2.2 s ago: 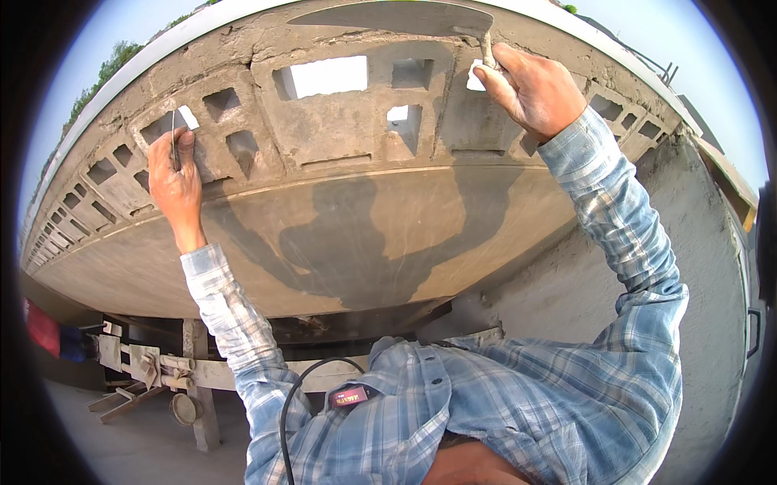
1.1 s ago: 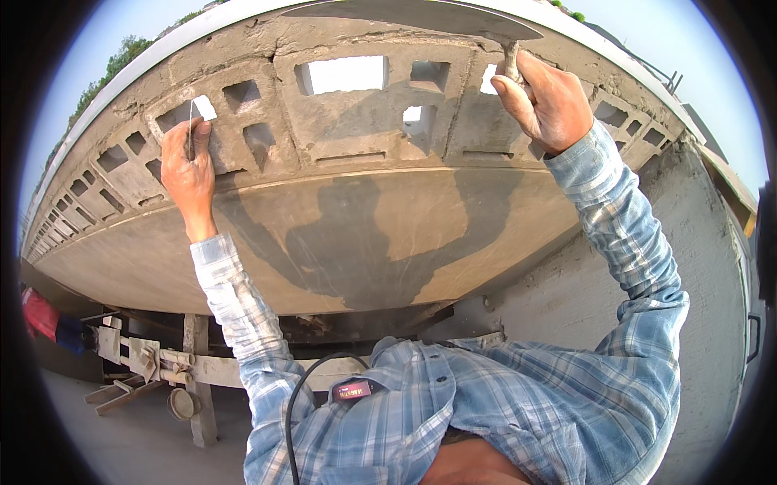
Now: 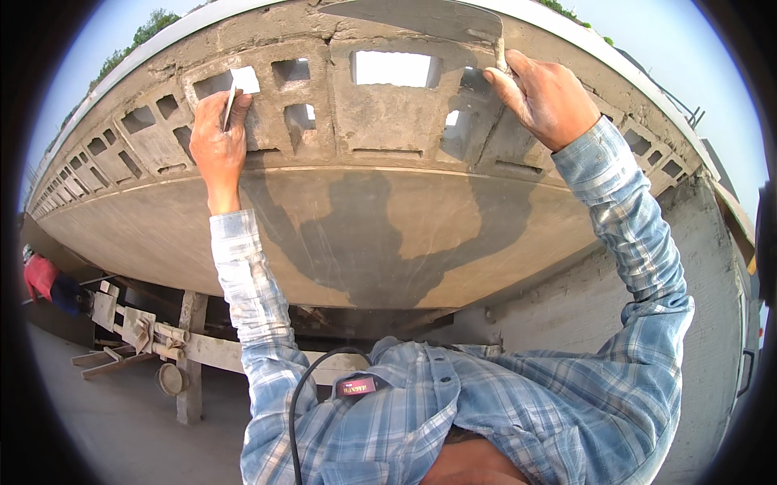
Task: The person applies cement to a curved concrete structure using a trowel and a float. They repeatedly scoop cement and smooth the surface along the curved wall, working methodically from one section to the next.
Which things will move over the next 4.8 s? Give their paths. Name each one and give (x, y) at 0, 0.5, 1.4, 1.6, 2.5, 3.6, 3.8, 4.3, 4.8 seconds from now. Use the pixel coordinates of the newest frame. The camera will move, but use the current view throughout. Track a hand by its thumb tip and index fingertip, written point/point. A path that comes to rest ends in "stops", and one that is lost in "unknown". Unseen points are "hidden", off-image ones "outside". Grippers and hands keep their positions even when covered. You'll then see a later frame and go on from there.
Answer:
large steel trowel: (437, 18) (420, 19) (411, 10) (392, 12) (395, 1) (394, 18) (387, 11) (365, 12) (361, 17)
right hand: (489, 79)/(517, 81) (473, 79)/(508, 79) (455, 70)/(481, 72) (444, 69)/(478, 71) (426, 66)/(461, 62) (448, 67)/(478, 66) (438, 66)/(469, 66) (415, 70)/(451, 69) (413, 70)/(445, 66)

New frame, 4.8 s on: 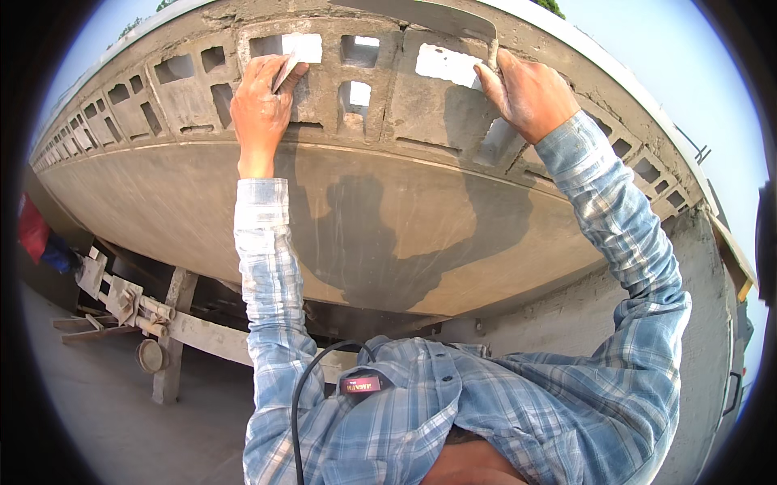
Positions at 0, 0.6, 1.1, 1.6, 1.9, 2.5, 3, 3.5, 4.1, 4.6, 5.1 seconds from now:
large steel trowel: (435, 17) (457, 9) (447, 12) (440, 9) (409, 9) (405, 2) (426, 8) (442, 14) (431, 22) (451, 22) (383, 22)
left hand: (295, 73)/(289, 57) (291, 80)/(289, 62) (288, 83)/(291, 61) (284, 91)/(292, 61) (286, 78)/(291, 58) (294, 72)/(290, 60) (282, 85)/(289, 62) (281, 86)/(289, 58) (281, 85)/(289, 58) (287, 81)/(288, 61) (293, 79)/(293, 59)
right hand: (474, 76)/(500, 79) (466, 69)/(498, 73) (453, 70)/(488, 73) (446, 64)/(482, 70) (447, 60)/(484, 66) (423, 62)/(462, 65) (436, 74)/(473, 76) (455, 77)/(488, 79) (476, 69)/(499, 71) (492, 82)/(516, 86) (428, 68)/(458, 69)

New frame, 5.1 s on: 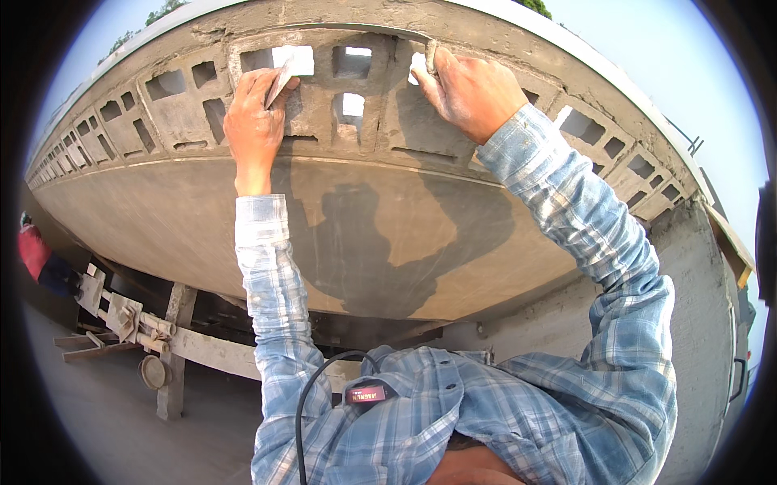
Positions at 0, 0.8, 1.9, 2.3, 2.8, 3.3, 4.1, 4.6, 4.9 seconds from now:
large steel trowel: (370, 29) (395, 43) (420, 24) (430, 10) (433, 10) (432, 24) (420, 43) (645, 208) (594, 116)
small thin metal float: (278, 84) (271, 89) (275, 86) (274, 84) (274, 84) (274, 85) (267, 84) (258, 84) (256, 84)
right hand: (419, 74)/(448, 73) (461, 84)/(491, 87) (464, 81)/(490, 83) (443, 78)/(473, 79) (442, 75)/(473, 78) (453, 76)/(484, 77) (483, 92)/(508, 95) (611, 223)/(602, 231) (590, 159)/(588, 168)

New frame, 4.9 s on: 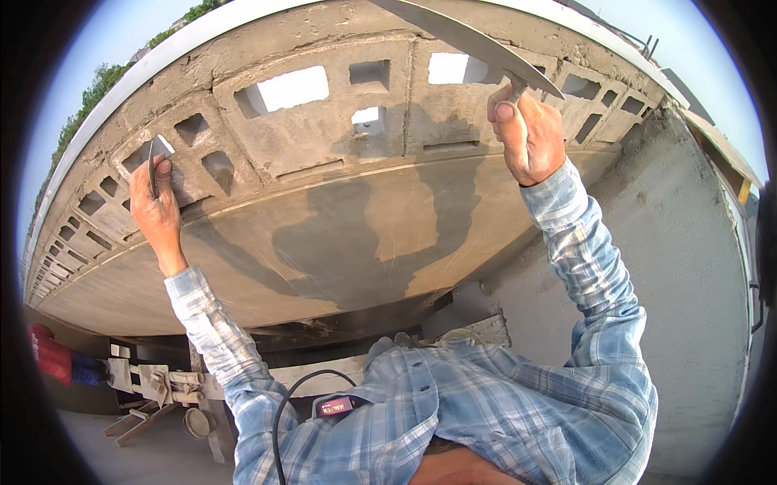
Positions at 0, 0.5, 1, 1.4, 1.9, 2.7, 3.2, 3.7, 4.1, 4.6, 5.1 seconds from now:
large steel trowel: (486, 51) (501, 4) (502, 4) (438, 23) (427, 17) (492, 11) (518, 10) (534, 23) (478, 18) (494, 16) (505, 9)
right hand: (494, 106)/(501, 116) (483, 60)/(500, 72) (497, 70)/(506, 82) (479, 58)/(496, 66) (468, 57)/(488, 68) (497, 62)/(512, 70) (511, 62)/(519, 72) (509, 60)/(516, 66) (515, 58)/(527, 71) (521, 59)/(533, 72) (531, 55)/(537, 71)

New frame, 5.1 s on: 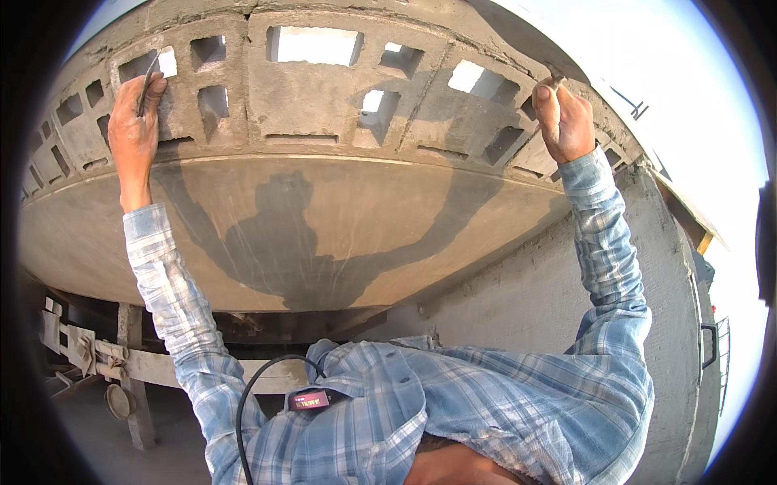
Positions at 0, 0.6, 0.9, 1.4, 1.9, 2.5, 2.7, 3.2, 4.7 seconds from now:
large steel trowel: (534, 42) (527, 58) (493, 46) (490, 46) (509, 79) (545, 79) (570, 70) (561, 70) (575, 104)
right hand: (546, 86)/(542, 102) (514, 82)/(526, 96) (513, 81)/(524, 96) (511, 82)/(522, 95) (524, 105)/(530, 110) (549, 98)/(548, 115) (547, 100)/(544, 113) (542, 89)/(544, 115) (556, 96)/(557, 114)

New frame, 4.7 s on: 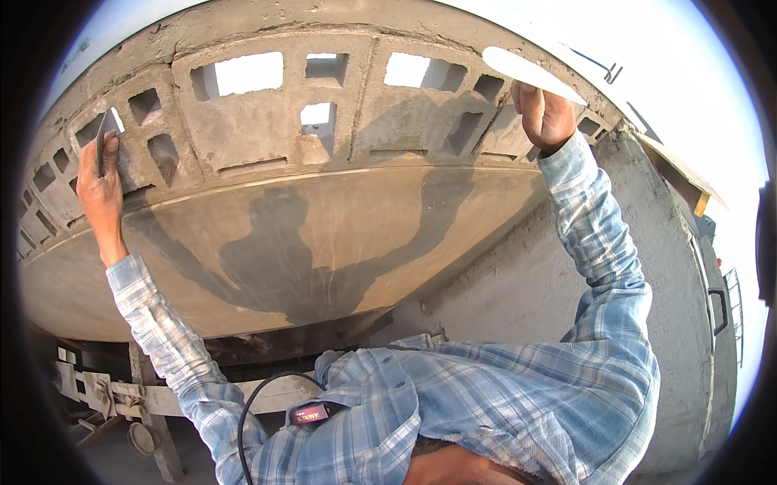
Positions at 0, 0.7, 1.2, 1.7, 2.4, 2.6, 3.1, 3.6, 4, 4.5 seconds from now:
large steel trowel: (532, 75) (548, 73) (571, 90) (571, 90) (579, 64) (545, 42) (560, 60) (575, 64) (520, 64) (529, 64)
right hand: (508, 71)/(514, 90) (519, 80)/(521, 96) (521, 75)/(523, 95) (529, 83)/(536, 102) (536, 76)/(541, 104) (538, 73)/(545, 102) (538, 83)/(543, 106) (548, 85)/(546, 111) (537, 83)/(550, 108) (544, 86)/(549, 107)

